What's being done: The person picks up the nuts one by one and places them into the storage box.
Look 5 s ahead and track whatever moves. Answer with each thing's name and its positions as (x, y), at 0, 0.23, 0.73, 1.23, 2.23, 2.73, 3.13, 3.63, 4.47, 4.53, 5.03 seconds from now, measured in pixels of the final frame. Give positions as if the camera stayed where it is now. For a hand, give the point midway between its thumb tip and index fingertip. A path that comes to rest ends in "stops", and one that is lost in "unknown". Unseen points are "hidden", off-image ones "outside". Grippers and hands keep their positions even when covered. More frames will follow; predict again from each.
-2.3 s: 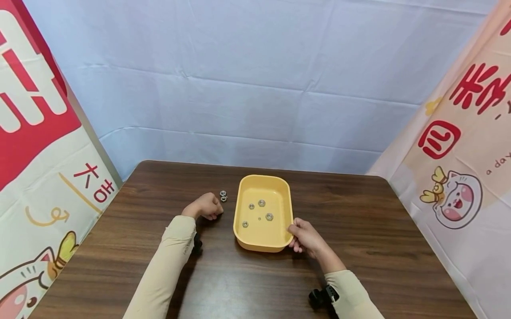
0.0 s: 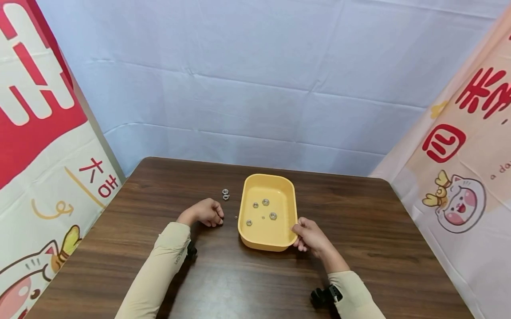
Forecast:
small silver nut: (236, 217) (236, 217) (236, 217) (235, 217) (229, 220) (227, 217) (228, 210) (236, 206) (253, 206) (254, 206) (255, 211)
left hand: (226, 219) (226, 220) (236, 218) (242, 219) (234, 219) (232, 217) (234, 209) (243, 203) (259, 203) stops

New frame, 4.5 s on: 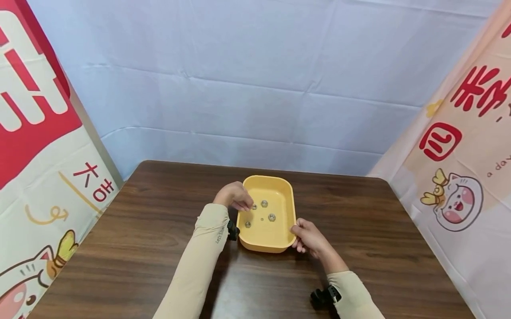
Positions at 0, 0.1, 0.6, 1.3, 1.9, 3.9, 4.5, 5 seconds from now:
small silver nut: (251, 208) (252, 208) (253, 213) (255, 219) stops
left hand: (257, 205) (257, 206) (259, 205) (269, 208) (270, 208) (234, 203) (231, 200) (230, 201)

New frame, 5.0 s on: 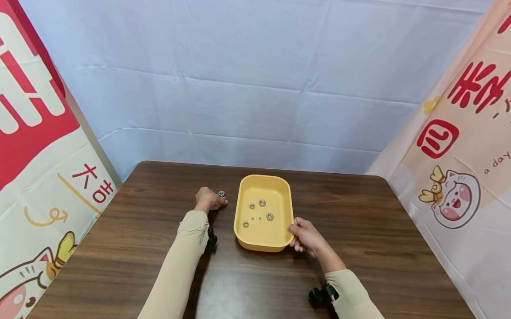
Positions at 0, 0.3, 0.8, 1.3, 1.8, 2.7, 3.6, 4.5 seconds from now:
large silver hex nut: (223, 198) (222, 199) (222, 200) (218, 207) (220, 209) (234, 205) (246, 208) hidden
left hand: (229, 200) (231, 199) (228, 201) (225, 204) (226, 207) (240, 204) (252, 207) (260, 210)

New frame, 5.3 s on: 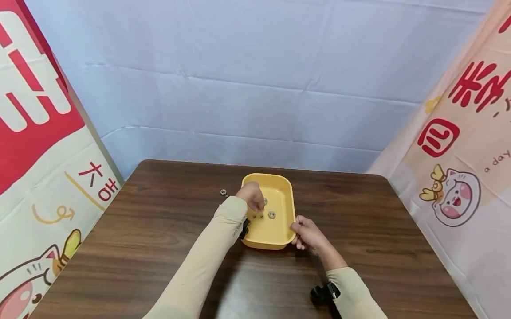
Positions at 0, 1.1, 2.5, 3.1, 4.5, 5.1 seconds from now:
left hand: (265, 201) (274, 205) (254, 204) (249, 202) (235, 200) (235, 200)

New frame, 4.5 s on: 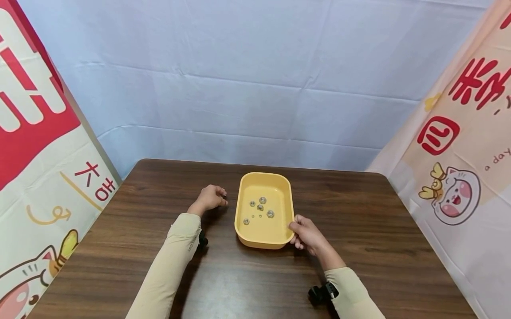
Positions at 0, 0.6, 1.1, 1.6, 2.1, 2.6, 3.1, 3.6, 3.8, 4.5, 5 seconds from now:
small silver nut: (226, 197) (226, 197) (226, 197) (226, 197) (226, 197) (226, 197) (225, 199) (225, 202) (225, 205) stops

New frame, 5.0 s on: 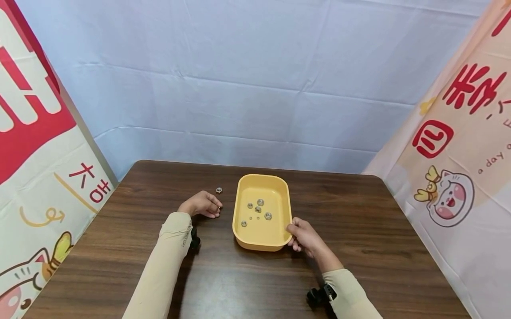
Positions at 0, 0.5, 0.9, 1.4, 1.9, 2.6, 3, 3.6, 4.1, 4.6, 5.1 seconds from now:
small silver nut: (220, 210) (223, 209) (229, 206) (237, 203) (246, 205) (258, 208) (257, 213) (256, 222) (255, 229) stops
left hand: (225, 209) (228, 208) (235, 205) (243, 204) (252, 205) (264, 208) (261, 211) (262, 212) (268, 212) (268, 214) (264, 214)

